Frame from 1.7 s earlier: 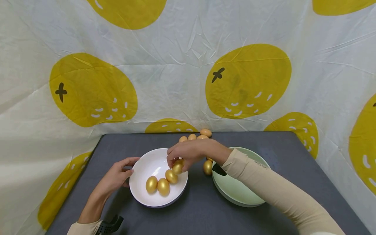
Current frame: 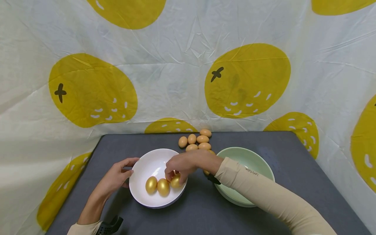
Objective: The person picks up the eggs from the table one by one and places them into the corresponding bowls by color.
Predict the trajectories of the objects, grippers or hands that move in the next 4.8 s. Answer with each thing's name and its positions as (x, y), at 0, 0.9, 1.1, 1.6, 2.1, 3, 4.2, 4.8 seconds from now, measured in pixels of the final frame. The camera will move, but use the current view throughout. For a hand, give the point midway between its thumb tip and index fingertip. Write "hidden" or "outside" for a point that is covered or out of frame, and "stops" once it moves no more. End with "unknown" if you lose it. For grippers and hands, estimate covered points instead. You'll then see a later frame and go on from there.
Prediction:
right hand: (179, 184) (187, 168) (189, 165) (199, 160) (206, 159) (215, 156) (217, 156) (221, 151)

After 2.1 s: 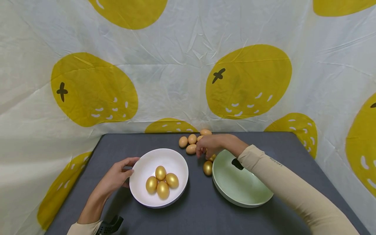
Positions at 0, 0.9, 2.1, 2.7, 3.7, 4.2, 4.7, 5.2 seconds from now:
golden egg: (212, 157) (212, 156) (213, 157) (212, 157) (208, 153) (203, 153) (204, 153) (201, 154)
right hand: (207, 159) (216, 156) (217, 157) (221, 152) (216, 150) (205, 154) (206, 154) (204, 157)

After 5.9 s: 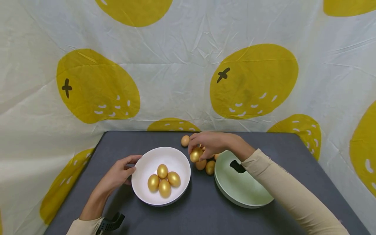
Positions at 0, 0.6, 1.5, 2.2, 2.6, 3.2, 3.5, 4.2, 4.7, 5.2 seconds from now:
golden egg: (196, 155) (190, 157) (181, 161) (177, 164) (174, 166) (173, 167) (173, 170) stops
right hand: (198, 158) (193, 162) (184, 165) (180, 168) (178, 168) (177, 170) (178, 166) (198, 164) (210, 167) (211, 168)

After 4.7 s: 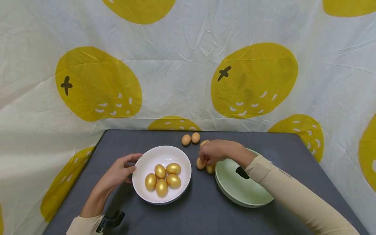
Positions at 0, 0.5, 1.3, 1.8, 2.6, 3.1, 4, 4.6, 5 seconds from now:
golden egg: (210, 168) (210, 168) (209, 172) (208, 177) (206, 180) (204, 174) (206, 155) (203, 148) (198, 148)
right hand: (210, 165) (212, 167) (212, 170) (212, 176) (209, 180) (207, 178) (208, 157) (206, 150) (203, 150)

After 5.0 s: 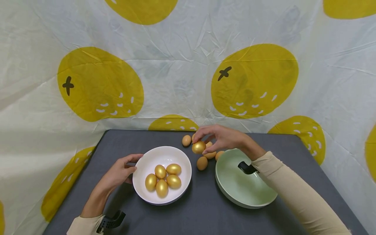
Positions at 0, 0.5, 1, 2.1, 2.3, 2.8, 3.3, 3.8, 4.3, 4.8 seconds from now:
golden egg: (199, 148) (190, 152) (183, 162) (172, 181) (172, 185) (170, 189) stops
left hand: (144, 163) (144, 163) (144, 163) (144, 163) (144, 163) (144, 163) (144, 163) (144, 163) (146, 161) (151, 149)
right hand: (203, 150) (194, 156) (186, 166) (175, 185) (175, 188) (174, 193) (173, 195) (175, 188) (189, 175) (210, 166)

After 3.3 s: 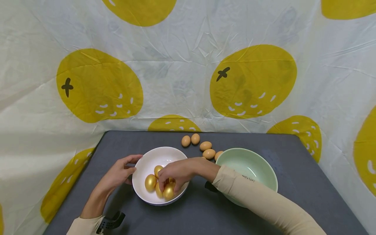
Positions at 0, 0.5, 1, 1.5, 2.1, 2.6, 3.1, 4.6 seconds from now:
left hand: (144, 163) (144, 163) (145, 161) (150, 150) (155, 140) (161, 134) (171, 131) (190, 137)
right hand: (173, 196) (175, 188) (188, 175) (209, 166) (246, 154) (267, 155) (267, 162) (267, 162)

